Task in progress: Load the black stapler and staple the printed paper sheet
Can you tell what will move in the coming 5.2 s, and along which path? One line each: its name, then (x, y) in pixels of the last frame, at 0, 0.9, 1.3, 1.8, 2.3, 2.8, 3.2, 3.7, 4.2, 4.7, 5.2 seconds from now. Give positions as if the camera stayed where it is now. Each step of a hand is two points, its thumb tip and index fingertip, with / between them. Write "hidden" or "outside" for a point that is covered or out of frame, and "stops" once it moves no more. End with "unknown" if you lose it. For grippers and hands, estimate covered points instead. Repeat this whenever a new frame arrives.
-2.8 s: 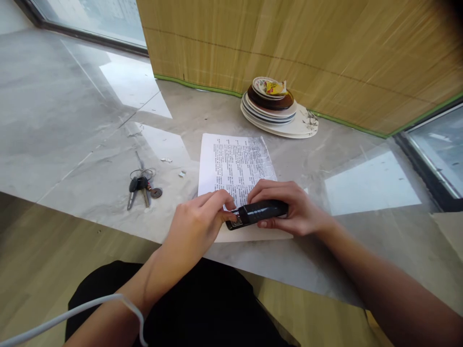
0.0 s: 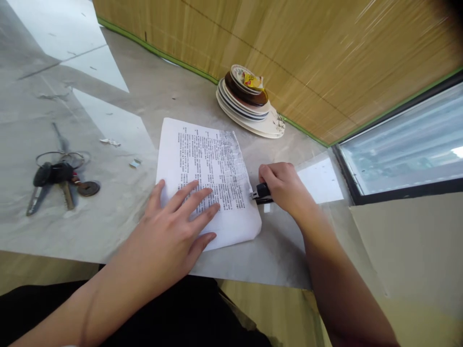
black stapler: (263, 194) (217, 170) (214, 178) (209, 177) (192, 187) (213, 174) (215, 174) (215, 174) (215, 174) (203, 196) (250, 153)
short silver staple strip: (135, 164) (135, 164) (135, 164) (135, 164) (135, 164) (135, 164) (135, 164) (135, 164) (146, 174) (158, 186) (159, 185)
small dark staple piece: hidden hidden hidden hidden (153, 196) hidden hidden hidden hidden (266, 153) (266, 153)
left hand: (208, 227)/(220, 210) (177, 224)/(197, 215) (150, 190)/(168, 181) (133, 179)/(147, 163) (130, 176)/(155, 167) (167, 202)/(188, 189) (202, 240)/(216, 227) (127, 174)/(122, 147) (129, 179)/(139, 179) (155, 185)/(150, 187) (157, 180)/(158, 172)
right hand: (260, 169)/(269, 187) (215, 178)/(216, 172) (238, 185)/(221, 170) (215, 193)/(207, 164) (211, 208)/(185, 206) (207, 201)/(211, 169) (197, 247)/(175, 255) (268, 155)/(262, 154) (246, 158)/(243, 152) (214, 202)/(206, 184) (251, 158)/(257, 141)

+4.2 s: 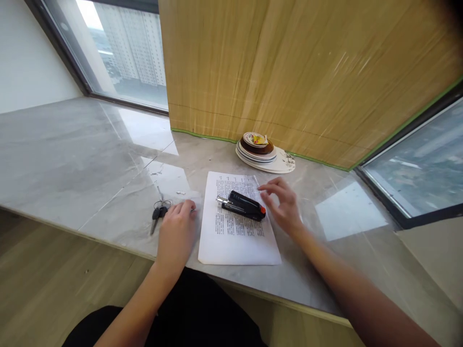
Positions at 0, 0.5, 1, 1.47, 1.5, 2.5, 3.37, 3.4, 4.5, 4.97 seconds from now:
black stapler: (243, 205) (238, 220) (266, 188) (249, 209) (248, 211) (243, 218) (243, 220) (243, 220) (244, 233) (288, 199)
short silver staple strip: (202, 208) (210, 214) (213, 212) (216, 210) (216, 209) (222, 216) hidden hidden hidden hidden
left hand: (197, 211)/(201, 211) (213, 213)/(210, 214) (213, 210)/(212, 206) (214, 213)/(215, 209) (214, 213)/(215, 207) (217, 216)/(225, 213) (221, 219)/(225, 216) (221, 219)/(225, 216) (225, 223)/(224, 219) (237, 241)/(239, 221)
right hand: (263, 192)/(261, 188) (246, 224)/(240, 211) (267, 192)/(270, 180) (252, 216)/(249, 203) (251, 218)/(248, 205) (247, 224)/(244, 210) (247, 226)/(242, 212) (247, 226)/(242, 212) (246, 240)/(239, 224) (287, 205)/(285, 193)

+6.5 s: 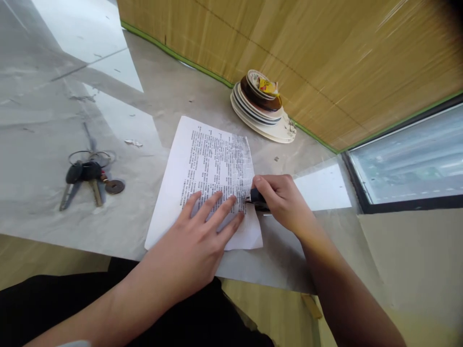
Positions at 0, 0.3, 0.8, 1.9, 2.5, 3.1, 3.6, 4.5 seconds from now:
black stapler: (258, 198) (266, 201) (259, 208) (249, 205) (266, 206) (277, 166) (299, 220) (161, 167)
printed paper sheet: (208, 183) (210, 185) (207, 186) (212, 189) (212, 189) (212, 189) (253, 217) (168, 181)
left hand: (223, 242)/(243, 216) (222, 244)/(247, 217) (221, 249)/(250, 224) (226, 251)/(249, 224) (228, 248)/(249, 225) (195, 230)/(232, 216) (144, 193)/(175, 185) outside/(85, 162)
right hand: (254, 177)/(270, 201) (259, 179)/(267, 205) (251, 178)/(257, 206) (252, 180)/(258, 203) (259, 183)/(254, 200) (243, 167)/(247, 155) (286, 188)/(288, 176) (172, 130)/(176, 118)

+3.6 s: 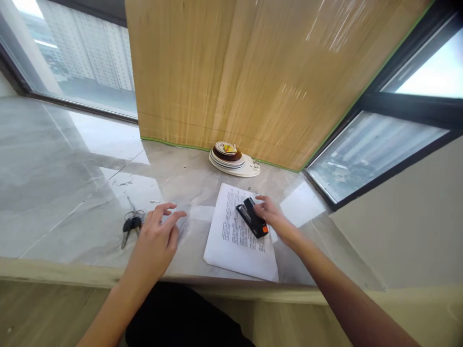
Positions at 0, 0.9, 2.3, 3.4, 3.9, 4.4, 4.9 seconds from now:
black stapler: (252, 218) (181, 205) (212, 208) (200, 217) (216, 202) stops
printed paper sheet: (241, 231) (179, 221) (216, 232) stops
left hand: (172, 223)/(186, 216) (136, 217)/(154, 209) (198, 233)/(192, 210) (182, 223)/(186, 208) (181, 225)/(185, 208) (212, 235)/(220, 233) (208, 233)/(209, 222)
right hand: (255, 205)/(257, 197) (178, 187)/(179, 179) (228, 204)/(220, 199) (220, 225)/(208, 226) (218, 208)/(218, 199) (211, 245)/(202, 243) (242, 188)/(241, 188)

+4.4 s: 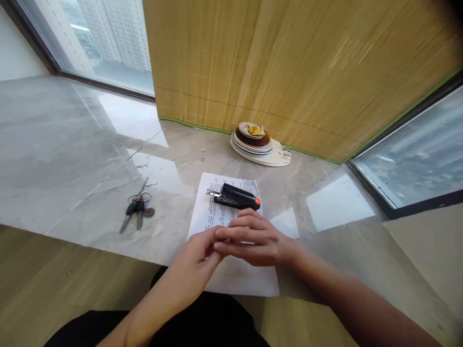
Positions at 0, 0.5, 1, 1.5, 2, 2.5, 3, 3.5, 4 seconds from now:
black stapler: (237, 198) (237, 198) (237, 198) (237, 198) (234, 197) (236, 205) stops
left hand: (233, 239)/(241, 236) (228, 236)/(228, 221) (211, 213)/(211, 213) (201, 162)/(209, 159) (202, 182)/(201, 189) (204, 199)/(208, 197) (206, 202)/(211, 202) (207, 208)/(211, 201) (210, 209)/(213, 207)
right hand: (230, 250)/(220, 249) (271, 180)/(270, 180) (277, 173)/(275, 174) (262, 185)/(257, 190) (237, 206)/(234, 190) (241, 210)/(234, 197) stops

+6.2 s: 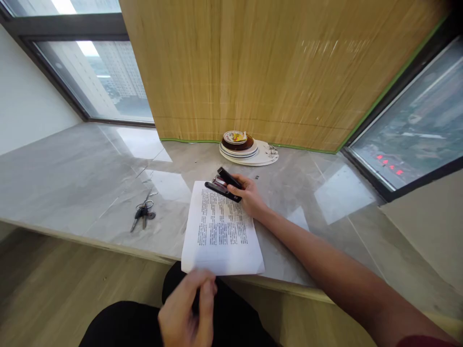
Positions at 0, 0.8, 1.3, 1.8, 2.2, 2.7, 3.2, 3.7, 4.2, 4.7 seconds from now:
black stapler: (225, 185) (244, 186) (258, 208) (259, 216) (246, 214) (235, 217) (235, 219) (234, 220) (235, 221) (241, 212)
printed paper sheet: (221, 226) (213, 212) (213, 214) (206, 218) stops
left hand: (205, 287)/(215, 276) (211, 223)/(216, 210) (206, 226)/(221, 218) (208, 236)/(234, 226) (211, 240)/(238, 229) (217, 244)/(239, 235) (218, 245)/(239, 236) unknown
right hand: (226, 186)/(225, 178) (244, 189)/(243, 178) (259, 209)/(254, 201) (262, 219)/(250, 208) (249, 220)/(237, 207) (247, 219)/(228, 210) (248, 221)/(228, 212) (247, 221)/(227, 213) (253, 223)/(226, 214) (253, 213)/(235, 203)

